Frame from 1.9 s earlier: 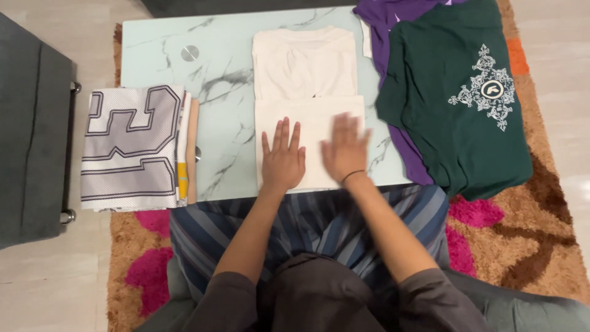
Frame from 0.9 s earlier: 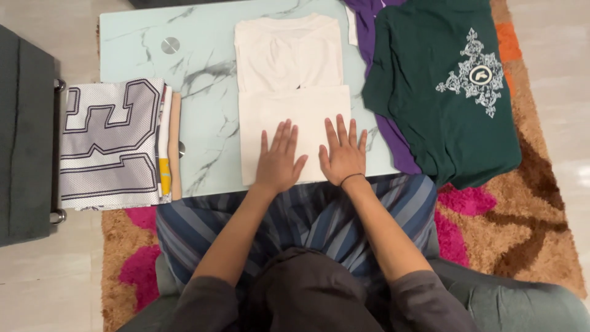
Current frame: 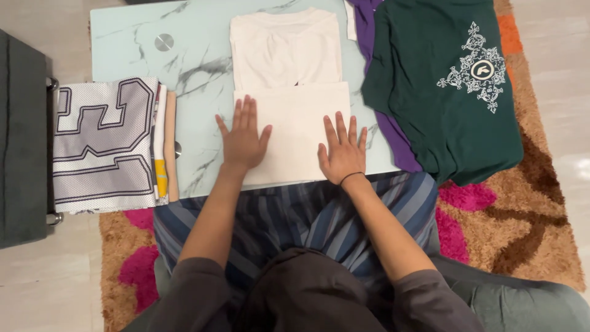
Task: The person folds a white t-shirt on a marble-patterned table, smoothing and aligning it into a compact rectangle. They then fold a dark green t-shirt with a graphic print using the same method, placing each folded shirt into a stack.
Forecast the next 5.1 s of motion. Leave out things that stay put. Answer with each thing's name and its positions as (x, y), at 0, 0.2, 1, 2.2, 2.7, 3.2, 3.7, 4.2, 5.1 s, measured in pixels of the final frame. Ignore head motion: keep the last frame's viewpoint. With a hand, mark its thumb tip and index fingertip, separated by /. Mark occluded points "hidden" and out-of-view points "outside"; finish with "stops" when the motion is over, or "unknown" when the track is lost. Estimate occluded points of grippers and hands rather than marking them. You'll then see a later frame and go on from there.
white t-shirt: (290, 96) (290, 96) (290, 96) (290, 96) (290, 96) (290, 96) (290, 96) (290, 96) (292, 138)
left hand: (271, 126)/(253, 101) (269, 126)/(252, 102) (268, 127)/(253, 102) (255, 167)/(248, 141) (266, 165)/(255, 139) (275, 158)/(265, 132) (276, 157)/(267, 130) (255, 191)/(260, 156) (234, 217)/(239, 209)
right hand: (320, 147)/(326, 117) (315, 143)/(325, 114) (276, 140)/(281, 110) (327, 148)/(334, 121) (321, 154)/(328, 125) (311, 152)/(318, 125) (311, 148)/(315, 120) (344, 182)/(332, 161) (360, 206)/(351, 206)

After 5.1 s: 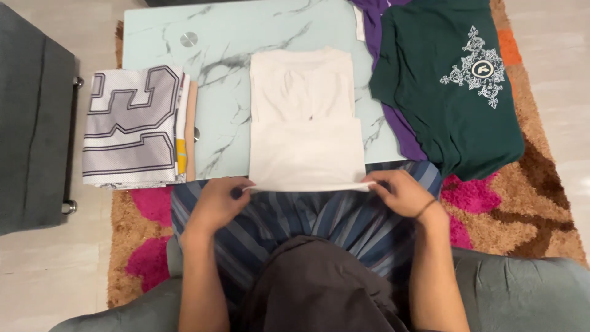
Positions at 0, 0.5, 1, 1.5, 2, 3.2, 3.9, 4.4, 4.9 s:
white t-shirt: (305, 122) (306, 109) (304, 97) (303, 92) (303, 92) (306, 106) (304, 101) (303, 98) (307, 106)
left hand: (248, 194)/(253, 186) (244, 80)/(252, 70) (257, 61)/(256, 51) (297, 114)/(292, 91) (290, 117)/(279, 94) (259, 101)/(254, 100) (255, 116)/(250, 117) (255, 134)/(251, 135) (255, 151)/(252, 150)
right hand: (369, 184)/(360, 186) (358, 82)/(351, 76) (350, 62)/(352, 54) (315, 107)/(320, 83) (299, 115)/(305, 91) (351, 95)/(355, 92) (349, 116)/(355, 114) (351, 135)/(358, 131) (367, 148)/(372, 145)

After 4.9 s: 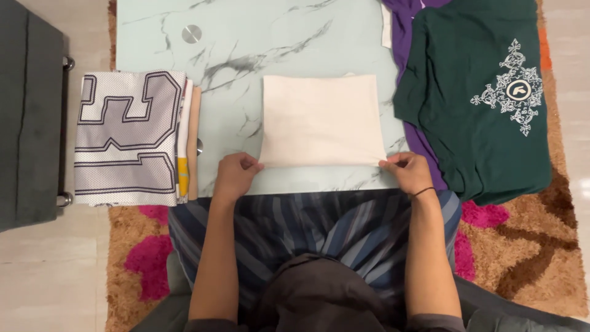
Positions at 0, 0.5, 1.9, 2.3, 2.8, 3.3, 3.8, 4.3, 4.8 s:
left hand: (262, 167)/(258, 165) (266, 116)/(258, 118) (299, 121)/(282, 98) (298, 121)/(283, 97) (298, 121)/(283, 97) (294, 121)/(282, 98) (294, 148)/(279, 121) (300, 120)/(284, 95) (286, 116)/(268, 94)
right hand: (381, 165)/(386, 162) (379, 122)/(386, 126) (351, 116)/(359, 90) (304, 119)/(307, 93) (317, 121)/(323, 94) (352, 129)/(358, 102) (352, 130)/(357, 103) (353, 132)/(358, 104) (316, 119)/(315, 93)

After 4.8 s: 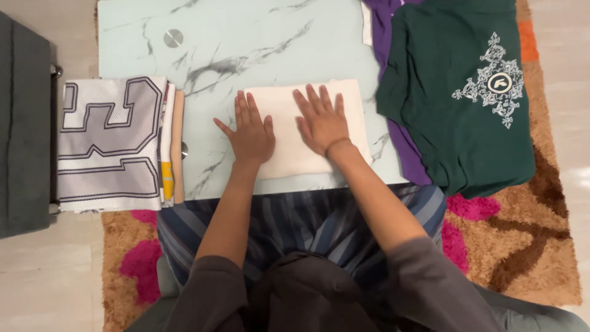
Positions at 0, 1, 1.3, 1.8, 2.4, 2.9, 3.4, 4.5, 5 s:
white t-shirt: (301, 129) (305, 128) (305, 136) (299, 144) (60, 144) (85, 140) (100, 134) stops
left hand: (268, 117)/(249, 96) (257, 137)/(250, 141) (256, 139)/(251, 141) (255, 147)/(256, 143) (32, 225)/(40, 193) (79, 207)/(48, 226) (101, 155)/(67, 170) (123, 184)/(92, 184) (303, 121)/(300, 123)
right hand: (298, 119)/(296, 93) (345, 134)/(357, 133) (341, 145)/(346, 132) (351, 140)/(348, 125) (94, 63)/(81, 61) (107, 73)/(107, 76) (83, 121)/(65, 116) (183, 65)/(175, 54) (378, 122)/(383, 122)

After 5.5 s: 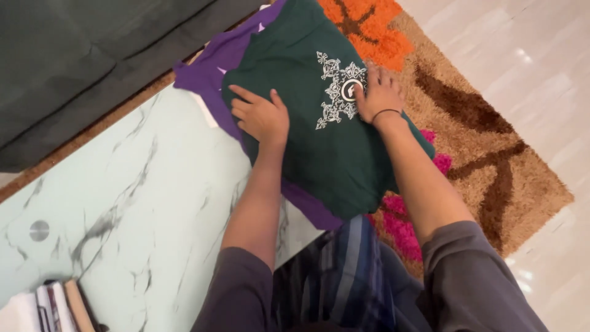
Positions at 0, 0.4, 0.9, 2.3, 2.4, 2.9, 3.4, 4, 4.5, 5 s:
dark green t-shirt with graphic print: (318, 115) (315, 115) (325, 114) (228, 209) (217, 219) (219, 245) (193, 190) (230, 190) (212, 201) (212, 201)
left hand: (273, 94)/(233, 89) (260, 69)/(254, 76) (279, 63)/(277, 59) (94, 264)/(74, 272) (59, 289)/(40, 301) (81, 328)/(74, 321) (42, 199)/outside (172, 297)/(170, 285) (144, 193)/(119, 177) (142, 196)/(113, 178)
right hand: (355, 85)/(369, 64) (364, 79)/(364, 69) (371, 78)/(367, 80) (219, 139)/(206, 128) (217, 152)/(209, 154) (238, 193)/(235, 197) (170, 113)/(156, 79) (324, 224)/(331, 223) (157, 179)/(145, 149) (147, 197)/(136, 170)

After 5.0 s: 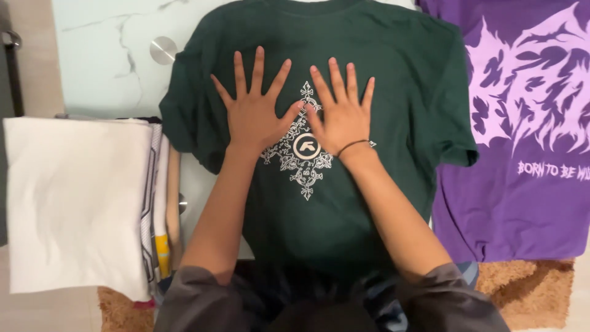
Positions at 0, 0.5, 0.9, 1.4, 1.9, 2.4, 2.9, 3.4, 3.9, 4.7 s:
dark green t-shirt with graphic print: (318, 138) (318, 138) (318, 138) (318, 138) (318, 138) (318, 138) (304, 125) (306, 125) (303, 126) (287, 123)
left hand: (302, 102)/(288, 59) (334, 191)/(339, 163) (295, 224)/(288, 199) (309, 253)/(308, 221) (289, 256)/(287, 222) (294, 226)/(291, 200) (388, 139)/(400, 119) (439, 67)/(438, 32) (428, 61)/(429, 36) (464, 91)/(477, 53)
right hand: (305, 105)/(313, 67) (336, 177)/(342, 143) (357, 213)/(369, 186) (328, 230)/(336, 200) (357, 226)/(374, 199) (355, 217)/(370, 190) (471, 143)/(495, 124) (522, 142)/(529, 134) (528, 108)/(518, 129) (498, 91)/(503, 89)

